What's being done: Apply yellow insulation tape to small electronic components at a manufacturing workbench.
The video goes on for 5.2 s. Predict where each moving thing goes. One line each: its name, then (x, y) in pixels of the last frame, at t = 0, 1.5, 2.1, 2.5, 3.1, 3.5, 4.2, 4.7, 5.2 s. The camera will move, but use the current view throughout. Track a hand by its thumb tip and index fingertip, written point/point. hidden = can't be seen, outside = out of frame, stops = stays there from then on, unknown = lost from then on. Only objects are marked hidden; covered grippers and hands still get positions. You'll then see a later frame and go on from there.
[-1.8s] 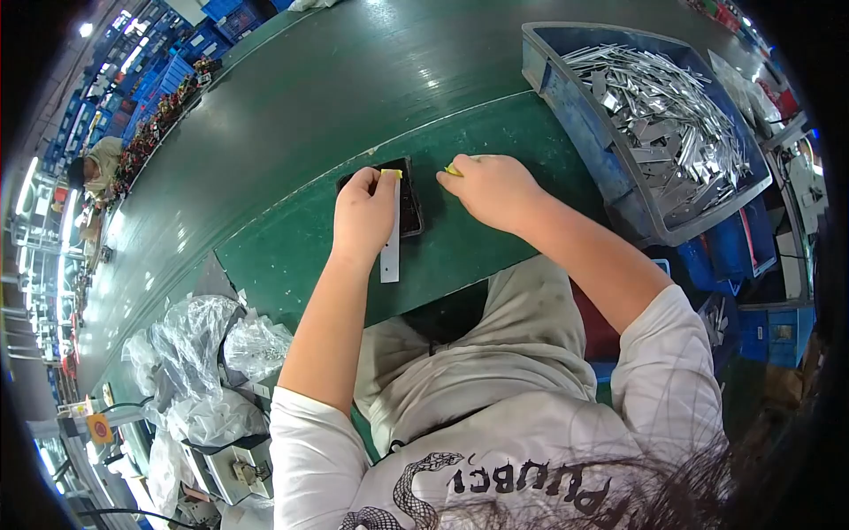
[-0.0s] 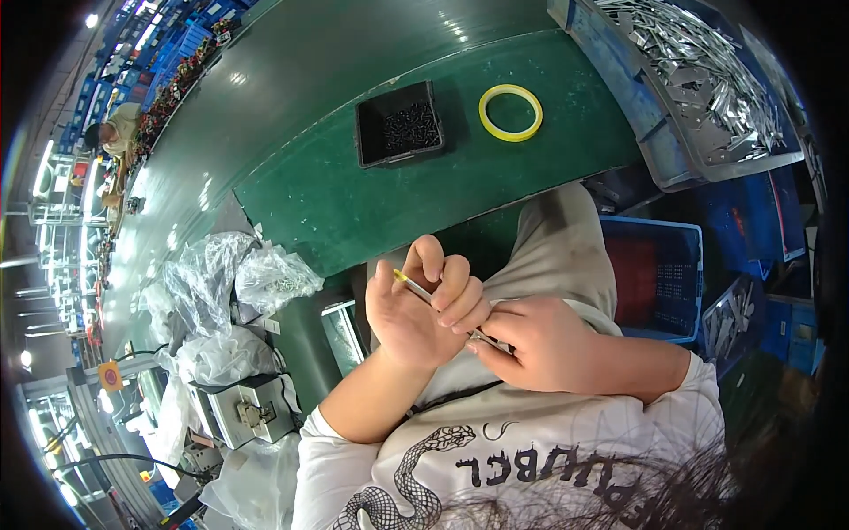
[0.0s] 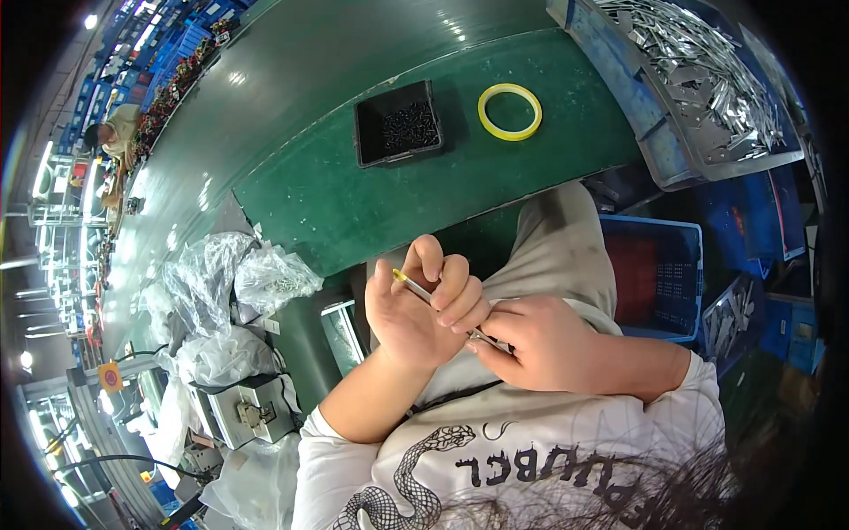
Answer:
yellow tape roll: (509, 111) (509, 111) (509, 111) (509, 111) (512, 111) (522, 199) (524, 264) stops
flat metal strip: hidden hidden (660, 94) (689, 121) (387, 268) (416, 288) (446, 341) (449, 337) (446, 331)
left hand: (370, 253)/(423, 279) (426, 248)/(430, 239) (442, 268)/(434, 267) (481, 286)/(480, 261) (399, 248)/(411, 259) (455, 278)/(451, 257) (475, 311)/(473, 298) (474, 311)/(467, 305) (469, 300)/(467, 291)
right hand: (477, 347)/(492, 341) (636, 251)/(642, 244) (673, 100)/(672, 95) (668, 154)/(683, 159) (499, 137)/(508, 122) (531, 242)/(526, 235) (532, 297)/(530, 304) stops

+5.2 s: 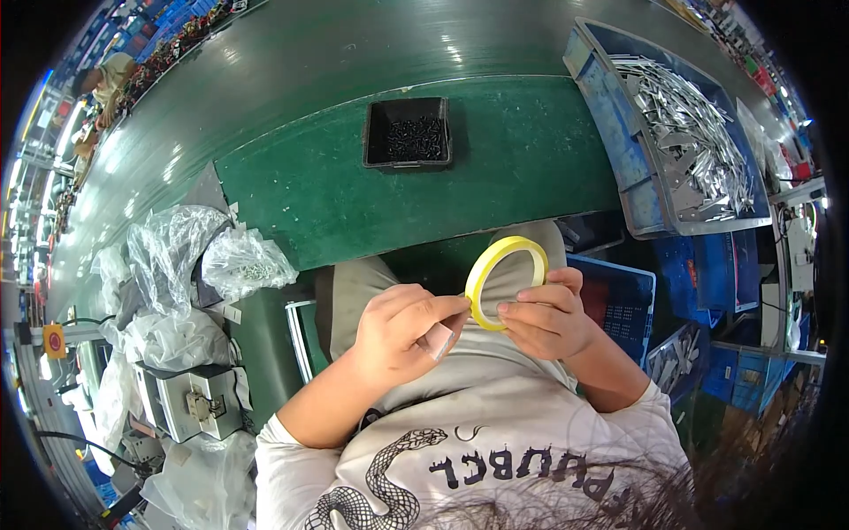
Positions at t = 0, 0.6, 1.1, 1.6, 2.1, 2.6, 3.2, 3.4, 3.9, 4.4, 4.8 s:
yellow tape roll: (507, 282) (500, 287) (499, 288) (500, 288) (500, 288) (497, 290) (496, 292) (496, 293) (489, 295) (490, 293) (484, 309)
flat metal strip: (432, 339) (446, 330) (434, 331) (439, 332) (440, 331) (429, 331) (428, 336) (431, 332) (430, 335) (432, 311) (437, 306)
left hand: (456, 312)/(461, 303) (453, 310)/(456, 304) (451, 316)/(457, 301) (456, 320)/(455, 307) (460, 316)/(457, 304) (451, 317)/(450, 310) (447, 317)/(455, 302) (448, 317)/(453, 303) (447, 319)/(445, 313) (447, 319)/(445, 314) (450, 325)/(447, 328)
right hand: (504, 316)/(507, 321) (501, 323)/(504, 325) (499, 325)/(502, 325) (504, 323)/(502, 327) (501, 324)/(503, 324) (501, 326)/(501, 327) (500, 327)/(499, 329) (501, 330)/(500, 332) (496, 335)/(494, 336) (485, 334)/(483, 314) (473, 332)/(471, 305)

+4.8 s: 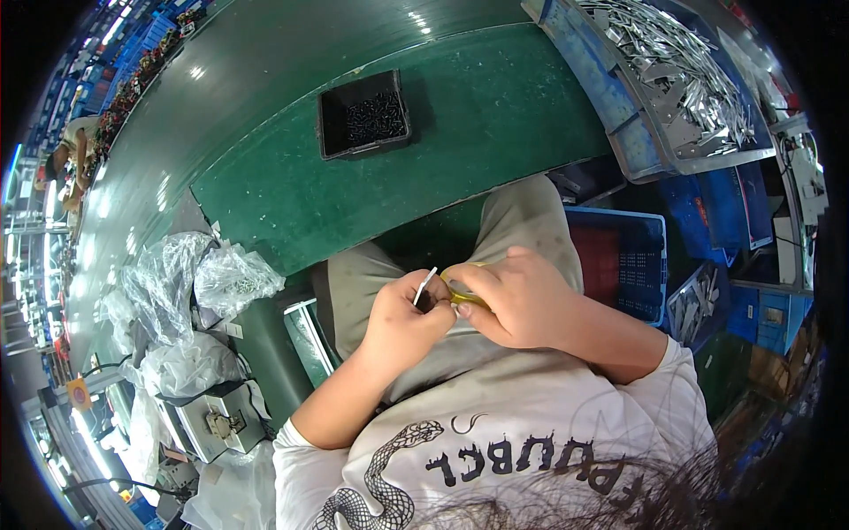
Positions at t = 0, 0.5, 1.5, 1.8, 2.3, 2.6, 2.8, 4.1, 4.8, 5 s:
yellow tape roll: (474, 285) (473, 270) (482, 260) (481, 259) (484, 256) (486, 253) (486, 253) (486, 261) (475, 251) (477, 253)
flat metal strip: (424, 289) (430, 290) (438, 287) (443, 275) (447, 268) (445, 264) (449, 264) (451, 263) (444, 272) (441, 269)
left hand: (442, 306)/(439, 311) (445, 307)/(442, 310) (438, 268)/(450, 266) (446, 273)/(453, 250) (452, 273)/(460, 245) (450, 270)/(453, 243) (454, 269)/(454, 239) (456, 272)/(458, 248) (445, 272)/(446, 277) (444, 270)/(443, 276)
right hand: (467, 311)/(459, 283) (470, 301)/(463, 292) (473, 264)/(473, 258) (469, 262)/(473, 257) (470, 254)/(472, 249) (471, 251)/(473, 248) (470, 252)/(474, 247) (469, 258)/(474, 253) (466, 276)/(476, 269) (470, 280)/(471, 265)

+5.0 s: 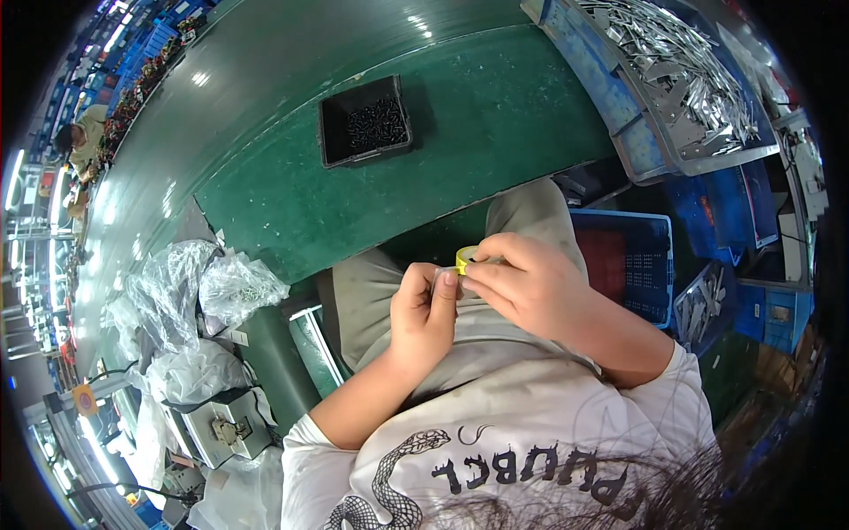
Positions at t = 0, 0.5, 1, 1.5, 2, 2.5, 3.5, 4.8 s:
yellow tape roll: (482, 261) (512, 248) (499, 268) (493, 275) (490, 274) (489, 272) (489, 271) (493, 282)
flat metal strip: (446, 277) (397, 260) (430, 290) (441, 286) (442, 278) (442, 279) (439, 282) (434, 283)
left hand: (449, 278)/(447, 284) (400, 250)/(404, 263) (416, 267)/(426, 272) (448, 291)/(446, 275) (453, 290)/(444, 277) (455, 291)/(447, 282) (447, 285)/(445, 289) (442, 283)/(440, 282)
right hand: (475, 288)/(476, 273) (504, 284)/(496, 271) (498, 291)/(499, 280) (487, 305)/(489, 297) (479, 307)/(478, 297) (479, 306)/(477, 298) (478, 309)/(477, 299) (477, 321)/(473, 310)

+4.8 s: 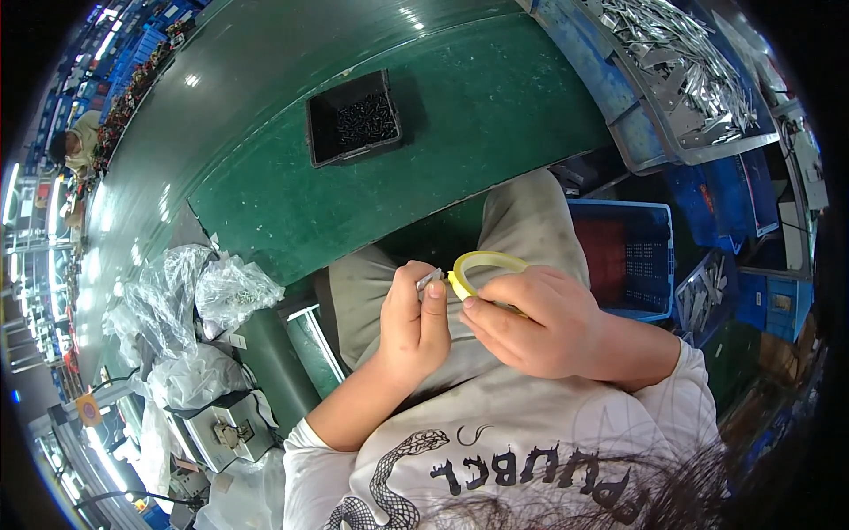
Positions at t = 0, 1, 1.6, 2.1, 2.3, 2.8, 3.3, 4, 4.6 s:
yellow tape roll: (488, 280) (490, 279) (492, 278) (493, 276) (492, 277) (494, 275) (495, 273) (495, 271) (498, 265)
flat metal strip: (428, 281) (435, 284) (439, 283) (439, 282) (437, 282) (433, 284) (438, 289) (444, 326) (446, 293)
left hand: (436, 281)/(434, 280) (444, 287)/(443, 283) (445, 285)/(447, 284) (449, 284)/(446, 285) (448, 285)/(445, 284) (445, 287)/(438, 287) (436, 292)/(436, 288) (437, 295)/(446, 289) (452, 306)/(442, 274)
right hand: (473, 320)/(468, 309) (477, 318)/(472, 309) (479, 316)/(474, 308) (479, 314)/(476, 308) (479, 316)/(475, 308) (478, 318)/(474, 307) (486, 314)/(469, 296) (482, 314)/(462, 294) (482, 309)/(465, 289)

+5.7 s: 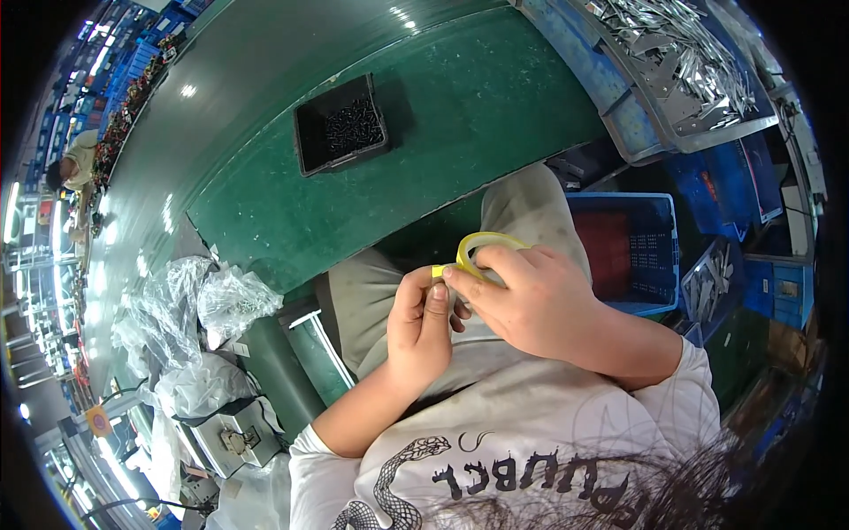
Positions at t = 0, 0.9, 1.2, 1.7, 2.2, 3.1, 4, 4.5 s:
yellow tape roll: (494, 258) (494, 269) (494, 273) (481, 293) (485, 282) (486, 278) (497, 272) (492, 270)
flat metal strip: (444, 291) (444, 299) (446, 301) (438, 309) (440, 296) (443, 296) (440, 296) (440, 319)
left hand: (442, 288)/(451, 271) (431, 295)/(442, 283) (431, 290)/(447, 292) (449, 317)/(444, 311) (458, 305)/(451, 296) (448, 302)/(446, 277) (435, 292)/(448, 279) (422, 290)/(436, 284)
right hand: (481, 303)/(456, 274) (494, 302)/(470, 286) (495, 305)/(472, 290) (487, 324)/(460, 310) (485, 315)/(457, 299) (484, 311)/(449, 295) (494, 305)/(463, 290) (489, 301)/(459, 285)

